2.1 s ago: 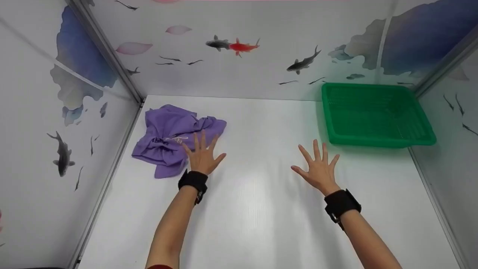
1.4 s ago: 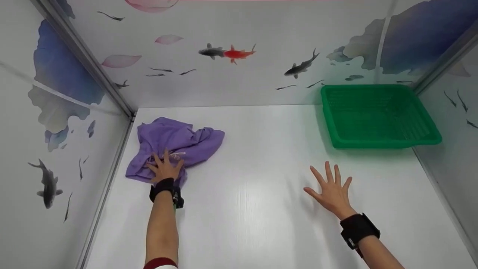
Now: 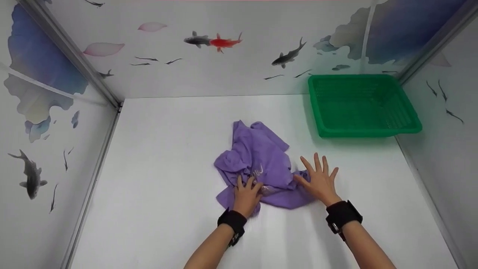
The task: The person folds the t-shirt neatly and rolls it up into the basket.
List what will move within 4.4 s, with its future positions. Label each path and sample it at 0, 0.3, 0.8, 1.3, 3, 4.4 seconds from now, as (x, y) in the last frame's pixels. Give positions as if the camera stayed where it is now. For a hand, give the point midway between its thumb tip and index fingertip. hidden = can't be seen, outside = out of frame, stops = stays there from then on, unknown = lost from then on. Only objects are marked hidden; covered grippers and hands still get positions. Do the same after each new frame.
purple t-shirt: (258, 166) (263, 171) (259, 171) (262, 170) (269, 181) hidden
left hand: (265, 189) (253, 176) (226, 164) (221, 157) (230, 137) unknown
right hand: (302, 168) (298, 160) (293, 157) (306, 154) unknown

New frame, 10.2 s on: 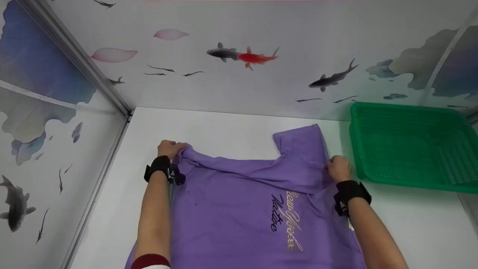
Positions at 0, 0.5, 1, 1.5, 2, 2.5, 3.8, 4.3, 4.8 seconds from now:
purple t-shirt: (254, 208) (257, 204) (259, 197) (258, 198) (258, 198) (258, 198) (262, 205) (262, 207) (263, 213)
left hand: (183, 143) (177, 133) (181, 129) (188, 171) (186, 225) (170, 232) outside outside outside
right hand: (332, 166) (341, 145) (336, 145) (338, 185) (351, 229) (376, 258) outside outside outside

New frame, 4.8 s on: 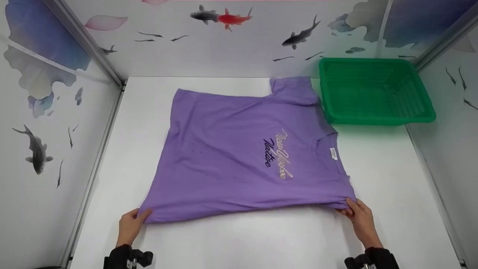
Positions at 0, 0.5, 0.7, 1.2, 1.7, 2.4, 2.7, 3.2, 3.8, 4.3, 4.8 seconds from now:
left hand: (152, 214) (159, 209) (161, 210) (150, 214) (154, 209) (161, 173) (167, 165) (173, 164) (259, 182) (289, 196) (300, 196)
right hand: (347, 199) (341, 196) (340, 207) (350, 208) (352, 207) (349, 173) (343, 168) (340, 169) (332, 195) (327, 202) (333, 194)

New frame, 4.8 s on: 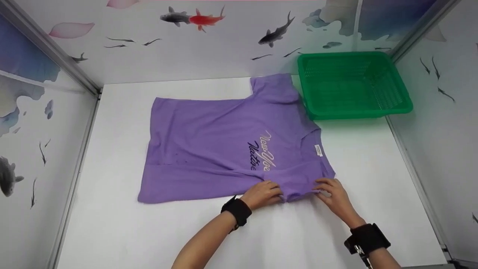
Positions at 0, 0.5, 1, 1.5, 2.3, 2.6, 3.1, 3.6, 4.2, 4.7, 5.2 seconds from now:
purple t-shirt: (235, 149) (235, 147) (235, 146) (235, 147) (236, 147) (237, 151) (236, 167) (235, 172) stops
left hand: (285, 196) (276, 152) (266, 138) (247, 152) (150, 192) (148, 200) (144, 220) (135, 206) (154, 147) (163, 124) (166, 122)
right hand: (318, 191) (319, 148) (310, 132) (312, 148) (331, 183) (333, 190) (337, 205) (336, 183) (305, 131) (301, 117) (300, 116)

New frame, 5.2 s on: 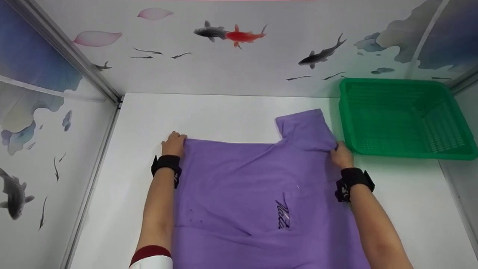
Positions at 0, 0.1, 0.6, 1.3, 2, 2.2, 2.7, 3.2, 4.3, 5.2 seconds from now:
purple t-shirt: (261, 205) (262, 205) (258, 207) (260, 220) (260, 221) (260, 221) (260, 221) (256, 220) (259, 224) (261, 223)
left hand: (188, 141) (187, 142) (182, 152) (171, 192) (170, 206) (182, 195) (272, 174) (299, 179) (294, 234) (260, 209)
right hand: (337, 147) (338, 149) (339, 167) (357, 197) (358, 212) (362, 204) (348, 178) (339, 174) (348, 258) (317, 250)

